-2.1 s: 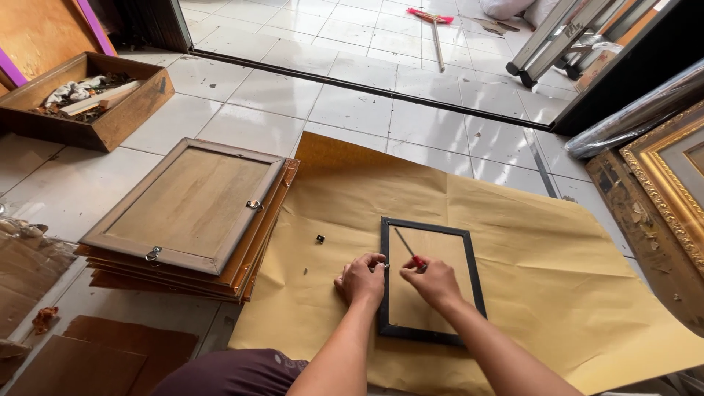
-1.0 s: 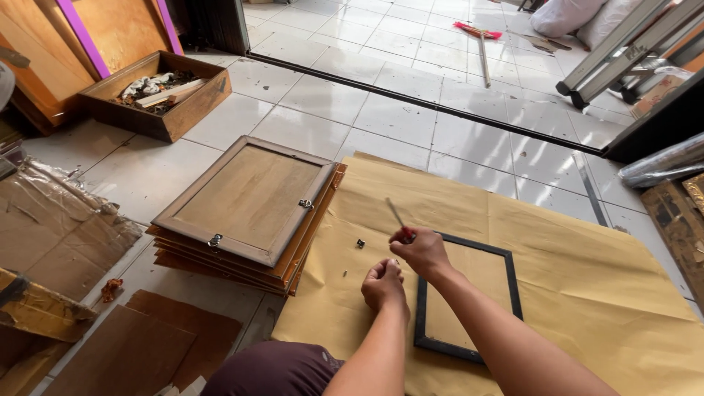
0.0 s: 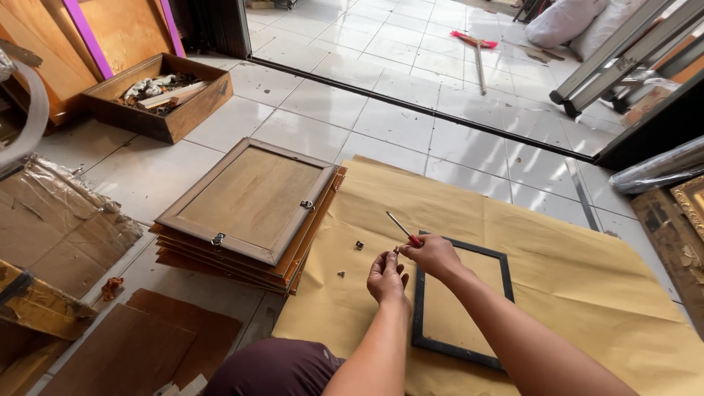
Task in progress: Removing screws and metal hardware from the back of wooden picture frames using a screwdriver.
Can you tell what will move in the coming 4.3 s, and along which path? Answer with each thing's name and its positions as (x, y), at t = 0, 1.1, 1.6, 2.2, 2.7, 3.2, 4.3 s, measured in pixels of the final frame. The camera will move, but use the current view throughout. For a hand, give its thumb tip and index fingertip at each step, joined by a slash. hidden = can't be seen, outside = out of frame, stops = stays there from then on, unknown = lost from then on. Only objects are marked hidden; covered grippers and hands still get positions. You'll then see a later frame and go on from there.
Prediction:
red-handled screwdriver: (411, 238) (415, 234) (552, 356) (585, 320) (611, 320) (607, 325) (389, 249)
black picture frame: (464, 301) (464, 301) (471, 298) (520, 263) (593, 253) (603, 261) (585, 275)
metal ring hanger: (396, 251) (368, 249) stops
left hand: (395, 254)/(392, 254) (384, 275)/(388, 272) (415, 310)/(412, 295) (464, 279)/(459, 265) (544, 272)/(530, 249) (563, 297)/(543, 270) (213, 221)/(197, 220)
right hand: (401, 251)/(403, 253) (403, 247)/(401, 248) (539, 363)/(533, 362) (573, 326)/(566, 321) (597, 319)/(600, 316) (594, 326)/(599, 321) (368, 247)/(359, 247)

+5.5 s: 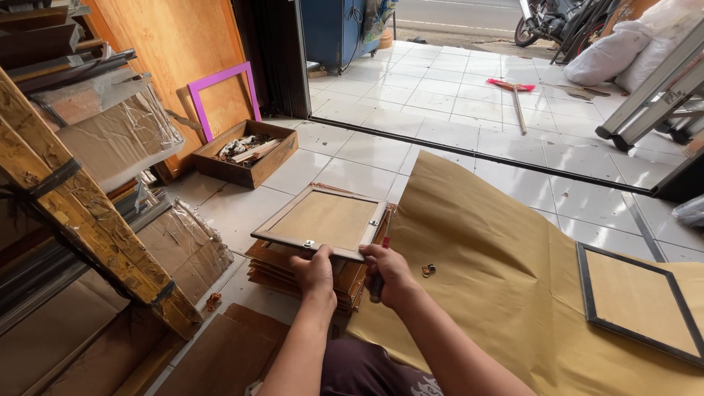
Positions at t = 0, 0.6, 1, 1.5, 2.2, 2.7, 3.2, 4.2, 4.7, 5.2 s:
red-handled screwdriver: (384, 249) (608, 286) (645, 357) (595, 358) (563, 344) (462, 324) (444, 297) (379, 286) (514, 285) (457, 266)
gray-brown picture frame: (324, 220) (515, 227) (557, 288) (523, 300) (530, 302) stops
small plywood board: (215, 358) (215, 358) (215, 358) (215, 358) (215, 358) (215, 358) (215, 358) (224, 303) (447, 270) (415, 271)
left hand: (330, 249)/(306, 252) (440, 326)/(445, 301) (478, 385)/(495, 342) (469, 385)/(473, 345) (446, 362)/(445, 342) (387, 376)/(395, 357) (408, 317)/(404, 312) (188, 292)/(160, 321) (418, 247)/(407, 258) (408, 310)/(399, 283)
right hand: (360, 252)/(368, 253) (569, 287)/(582, 285) (609, 345)/(625, 349) (567, 353)/(578, 352) (542, 348)/(543, 345) (464, 338)/(458, 324) (427, 308)/(430, 307) (349, 289)/(346, 285) (489, 281)/(492, 273) (441, 273)/(451, 278)

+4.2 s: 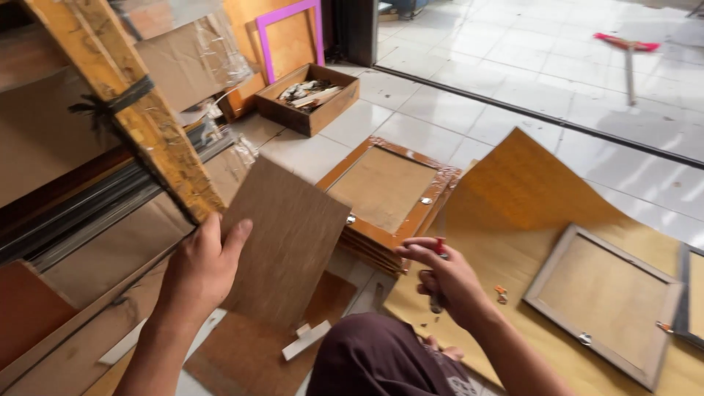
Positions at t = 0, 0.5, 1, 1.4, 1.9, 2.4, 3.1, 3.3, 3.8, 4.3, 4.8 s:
red-handled screwdriver: (440, 251) (602, 276) (521, 244) (508, 230) (505, 287) (512, 277) (492, 282) (496, 285) (499, 270) (479, 199) (476, 249)
small plywood board: (279, 242) (515, 247) (472, 243) (466, 235) stops
metal ring hanger: (500, 290) (500, 290) (500, 290) (500, 290) (500, 290) (500, 290) (501, 289) hidden hidden hidden (465, 208)
metal ring hanger: (502, 298) (502, 298) (502, 298) (502, 298) (502, 298) (502, 298) (501, 292) hidden hidden hidden (464, 212)
left hand: (246, 225)/(219, 248) (487, 216)/(470, 227) (460, 282)/(454, 252) (452, 300)/(445, 271) (460, 297)/(442, 282) (461, 294)/(459, 264) (452, 295)/(451, 271) (447, 298)/(447, 273) (453, 294)/(452, 270) (461, 289)/(455, 260) (426, 280)/(430, 282)
right hand: (407, 249)/(402, 244) (570, 267)/(573, 258) (501, 249)/(511, 256) (499, 232)/(505, 243) (505, 300)/(505, 292) (502, 295)/(507, 294) (495, 299)/(494, 291) (498, 297)/(497, 300) (493, 283)/(499, 290) (463, 202)/(472, 212) (459, 260)/(462, 267)

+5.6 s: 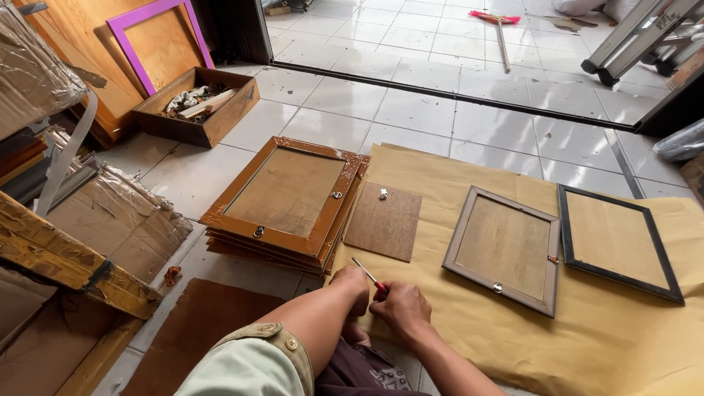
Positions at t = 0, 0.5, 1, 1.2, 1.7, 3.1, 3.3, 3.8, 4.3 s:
red-handled screwdriver: (380, 286) (407, 237) (411, 276) (404, 283) (401, 271) (604, 315) (569, 296) (574, 299) (562, 299)
left hand: (362, 313)/(359, 291) (375, 238)/(380, 235) (372, 244)/(376, 234) (361, 257)/(369, 242) (366, 262)/(369, 242) (479, 338)/(468, 313) (517, 323)/(501, 301) (456, 284)/(437, 246) (459, 289)/(443, 250)
right hand: (376, 308)/(376, 302) (396, 253)/(399, 253) (398, 294)/(402, 292) (394, 294)/(400, 291) (397, 280)/(401, 282) (581, 317)/(575, 330) (552, 300)/(553, 301) (561, 306)/(561, 305) (547, 301)/(549, 302)

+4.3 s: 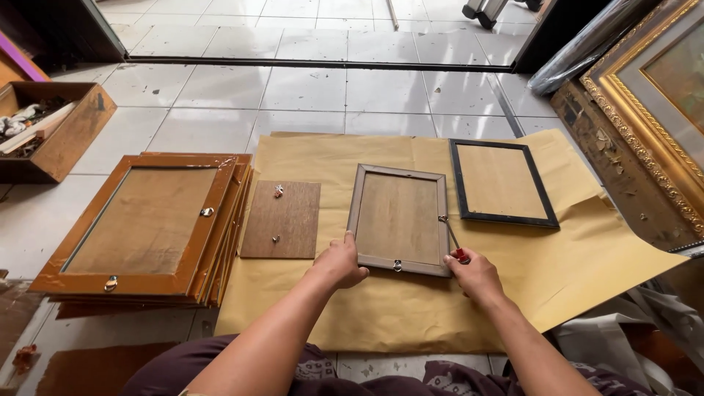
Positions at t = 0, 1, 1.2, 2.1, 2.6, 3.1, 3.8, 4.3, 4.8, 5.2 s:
red-handled screwdriver: (461, 254) (434, 253) (434, 258) (417, 245) (429, 254) (424, 248) (412, 254) stops
left hand: (366, 271)/(346, 235) (384, 308)/(400, 271) (383, 307)/(400, 272) (384, 311)/(401, 272) (389, 315)/(403, 270) (396, 321)/(403, 272) (394, 319)/(404, 271) stops
right hand: (447, 260)/(452, 259) (439, 254)/(439, 245) (438, 261)/(437, 253) (404, 232)/(401, 239) (452, 221)/(446, 231) (419, 240)/(425, 241) (408, 239)/(417, 240) (426, 225)/(414, 229) (427, 224)/(406, 234) (423, 228)/(408, 227)

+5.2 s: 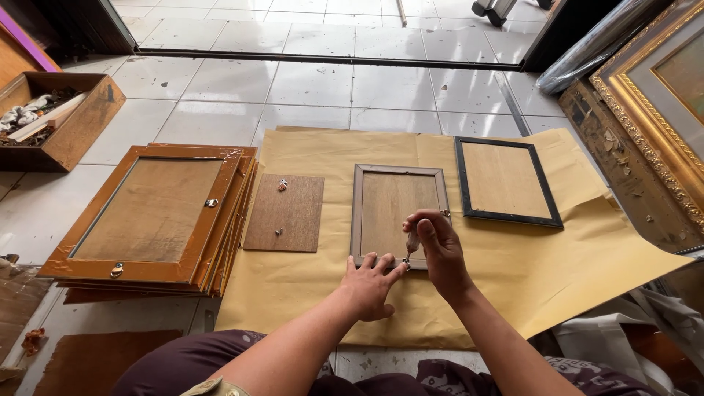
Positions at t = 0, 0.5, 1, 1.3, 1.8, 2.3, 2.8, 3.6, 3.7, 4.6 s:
right hand: (425, 220)/(410, 219) (429, 218)/(424, 214) (428, 216)/(424, 213) (433, 211)/(413, 219) (431, 212)/(407, 218) (446, 206)/(423, 206) (435, 211)/(416, 213) (423, 218)/(427, 216) (427, 215)/(422, 212) (432, 216)/(434, 213)

